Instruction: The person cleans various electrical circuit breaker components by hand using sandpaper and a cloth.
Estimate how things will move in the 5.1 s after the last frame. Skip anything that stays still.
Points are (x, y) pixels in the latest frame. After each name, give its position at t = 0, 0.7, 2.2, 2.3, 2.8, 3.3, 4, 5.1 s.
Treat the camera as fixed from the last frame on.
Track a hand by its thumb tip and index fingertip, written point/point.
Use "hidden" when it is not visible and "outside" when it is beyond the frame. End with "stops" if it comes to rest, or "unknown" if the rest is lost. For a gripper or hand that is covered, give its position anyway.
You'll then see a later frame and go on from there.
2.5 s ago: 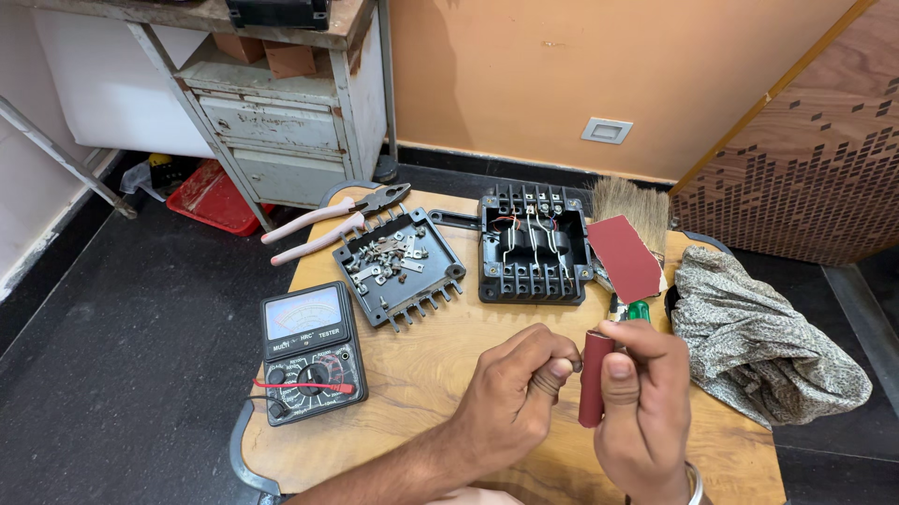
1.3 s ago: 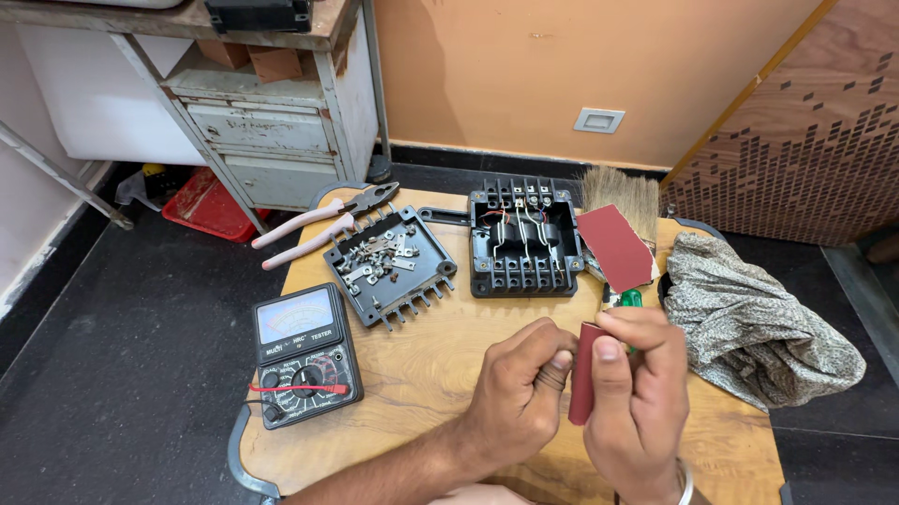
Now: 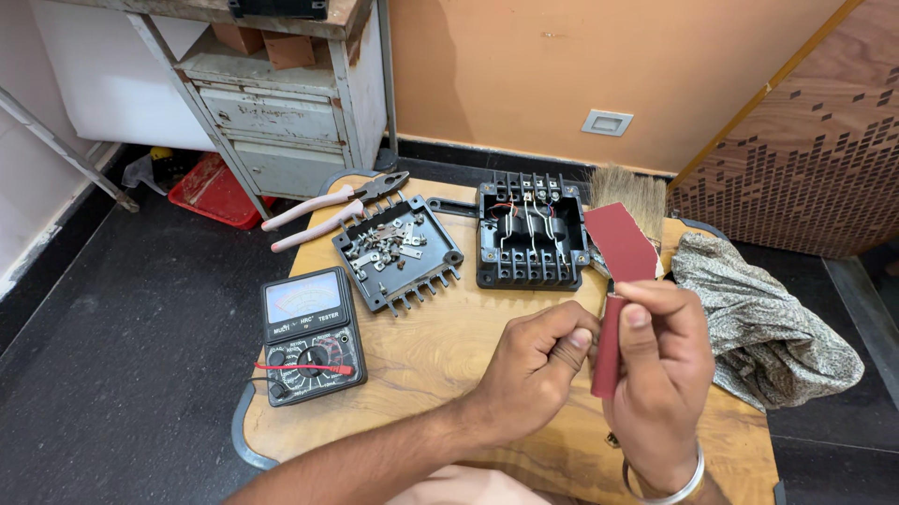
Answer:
rolled red sandpaper piece: (608, 345) (591, 376) (604, 400) (631, 380) (639, 380) (630, 388) (646, 388) (617, 377)
small metal contact piece: (596, 338) hidden (593, 367) (614, 383) (622, 391) (620, 372) (611, 352) (602, 365)
left hand: (588, 330)/(594, 346) (593, 333)/(601, 339) (592, 361)/(599, 360) (599, 374)/(606, 368) (607, 380)/(610, 370) (610, 382)/(618, 363) (598, 357)/(612, 344) (600, 366)/(605, 363)
right hand: (635, 316)/(627, 300) (616, 347)/(625, 330) (625, 356)/(618, 340) (649, 345)/(641, 336) (666, 345)/(665, 332) (652, 348)/(651, 341) (689, 357)/(688, 341) (634, 340)/(630, 326)

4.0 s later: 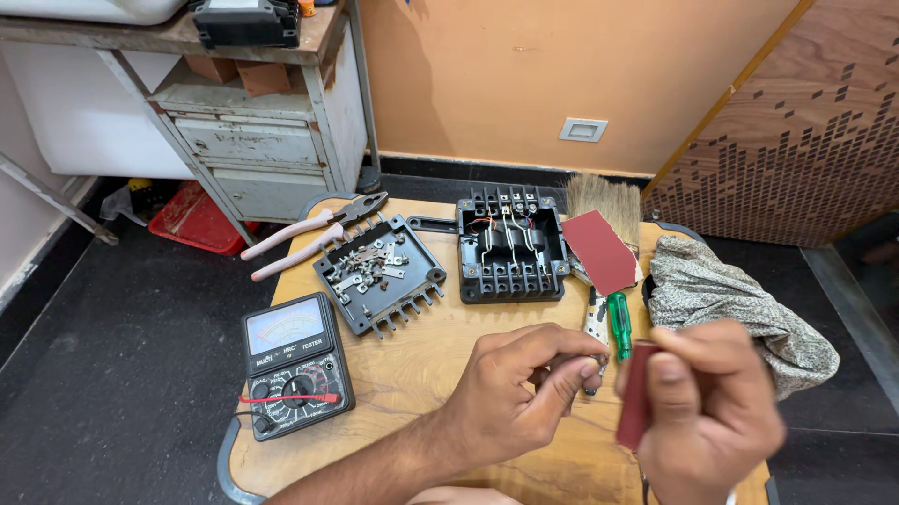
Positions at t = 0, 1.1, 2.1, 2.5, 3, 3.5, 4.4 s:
rolled red sandpaper piece: (635, 396) (607, 386) (620, 366) (638, 363) (608, 345) (583, 366) (590, 367)
small metal contact piece: (600, 361) (591, 374) (606, 375) (573, 341) (589, 361) hidden hidden
left hand: (587, 366)/(600, 352) (589, 376)/(594, 372) (593, 371)/(602, 369) (566, 339)/(578, 332) (576, 352)/(581, 352) (571, 347)/(572, 341) (576, 354)/(577, 346)
right hand: (674, 362)/(673, 347) (621, 348)/(617, 334) (637, 329)/(628, 316) (653, 317)/(638, 309) (633, 302)/(626, 298) (610, 318)/(610, 303) (612, 325)/(611, 312)

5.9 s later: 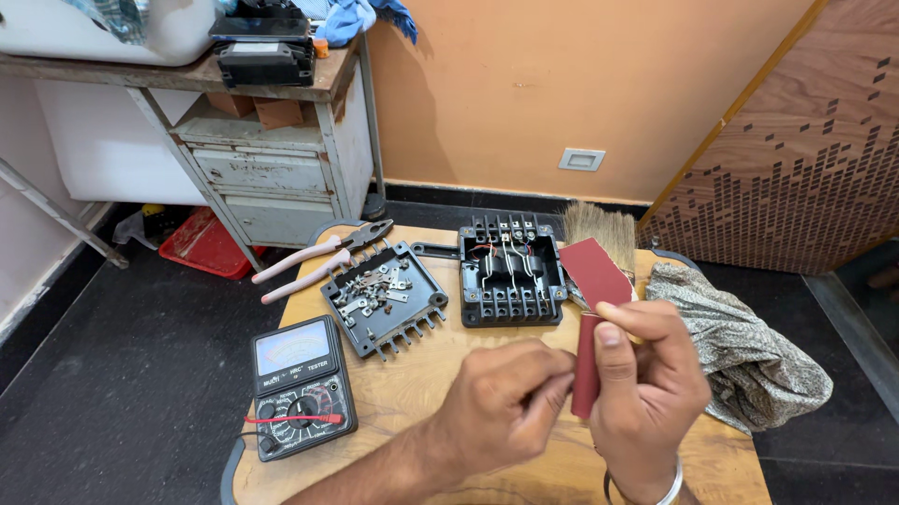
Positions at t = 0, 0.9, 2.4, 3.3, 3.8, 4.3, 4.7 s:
left hand: (567, 377)/(570, 371) (556, 369)/(565, 362) (557, 370)/(567, 381) (561, 358)/(568, 371) (554, 351)/(559, 355) (565, 369)/(568, 369) (567, 374)/(568, 380)
right hand: (611, 328)/(607, 318) (594, 324)/(592, 314) (611, 332)/(610, 317) (611, 321)/(608, 314) (595, 338)/(598, 325) (602, 338)/(603, 325) (615, 335)/(614, 320)

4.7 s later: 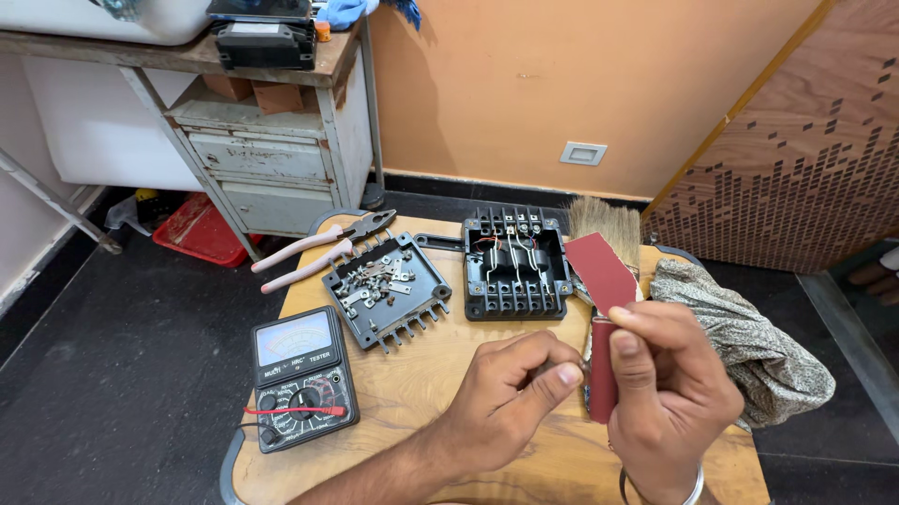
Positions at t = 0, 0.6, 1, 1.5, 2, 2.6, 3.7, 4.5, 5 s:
rolled red sandpaper piece: (601, 370) (582, 392) (587, 372) (600, 373) (582, 398) (585, 390) (591, 402) (609, 397) (587, 396)
small metal contact piece: (584, 368) (572, 358) (574, 355) (583, 361) (567, 358) (573, 363) (582, 370) (589, 368) (581, 358)
left hand: (573, 370)/(574, 377) (564, 360)/(574, 374) (563, 358)/(568, 364) (570, 362)/(573, 363) (562, 354)/(553, 366) (570, 355)/(553, 372) (580, 375)/(578, 370) (580, 376)/(581, 366) (571, 372)/(578, 378)
right hand: (623, 332)/(622, 317) (604, 346)/(604, 330) (606, 333)/(607, 318) (632, 334)/(629, 320) (598, 353)/(599, 339) (608, 351)/(610, 335) (621, 367)/(627, 351) (633, 356)/(627, 349) (624, 364)/(628, 342)

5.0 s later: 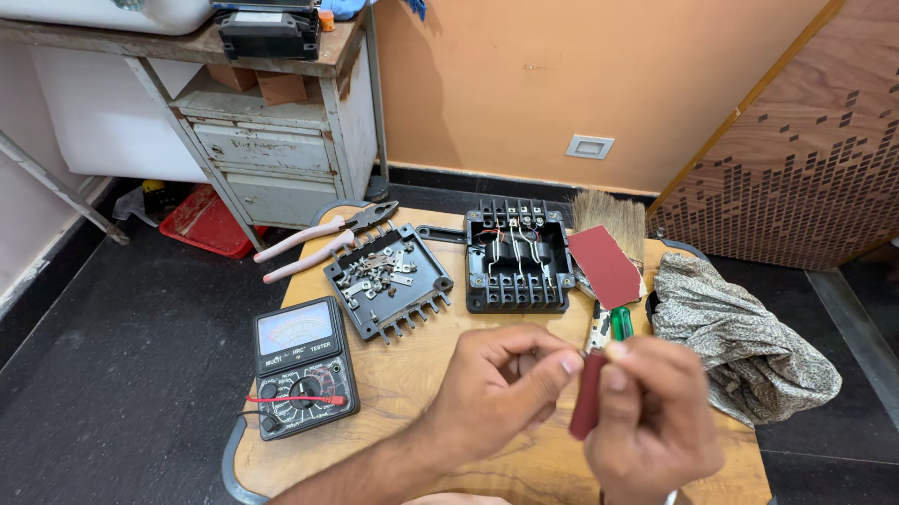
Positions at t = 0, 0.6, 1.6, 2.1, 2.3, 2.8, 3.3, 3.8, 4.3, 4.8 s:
rolled red sandpaper piece: (587, 394) (577, 370) (610, 395) (603, 389) (650, 352) (596, 381) (585, 386) (559, 384) (549, 389) (542, 390)
small metal contact piece: (582, 356) (570, 336) (590, 379) hidden hidden hidden (498, 362) (544, 366) (539, 377) (540, 367)
left hand: (571, 370)/(578, 376) (554, 341)/(566, 348) (581, 384)/(586, 392) (584, 401)/(580, 404) (521, 365)/(517, 364) (490, 378)/(493, 359) (495, 377)/(497, 359) (533, 377)/(538, 360) (535, 370)/(543, 369) (543, 348)/(545, 363)
right hand: (625, 363)/(629, 340) (611, 333)/(612, 318) (629, 353)/(632, 337) (618, 354)/(626, 343) (673, 324)/(673, 315) (604, 348)/(607, 335) (590, 355)/(589, 342) (570, 350)/(567, 335) (562, 360)/(568, 346) (573, 346)/(573, 343)

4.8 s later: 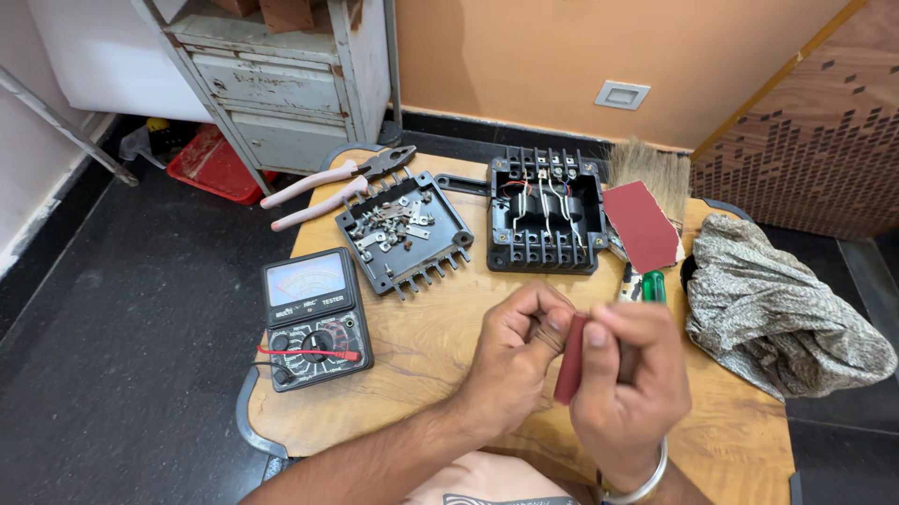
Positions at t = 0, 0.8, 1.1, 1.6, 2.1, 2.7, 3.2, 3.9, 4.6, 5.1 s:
rolled red sandpaper piece: (570, 359) (599, 340) (590, 348) (587, 348) (598, 332) (596, 369) (603, 376) (601, 372) (591, 378) (606, 380)
small metal contact piece: (566, 334) (585, 328) (583, 326) (576, 337) (583, 322) (585, 349) (589, 352) (594, 346) (583, 337) (596, 341)
left hand: (570, 314)/(571, 330) (573, 315)/(577, 325) (574, 313)/(577, 326) (569, 321)/(570, 333) (568, 314)/(568, 332) (583, 336)/(580, 351) (581, 331)/(590, 360) (590, 332)/(579, 348) (571, 331)/(573, 340) (597, 339)/(583, 338)
right hand: (608, 314)/(607, 311) (633, 299)/(633, 296) (628, 310)/(628, 300) (615, 317)/(618, 308) (629, 300)/(635, 291) (621, 333)/(622, 322) (634, 327)/(631, 316) (626, 335)/(630, 330) (612, 339)/(608, 329) (633, 337)/(631, 324)

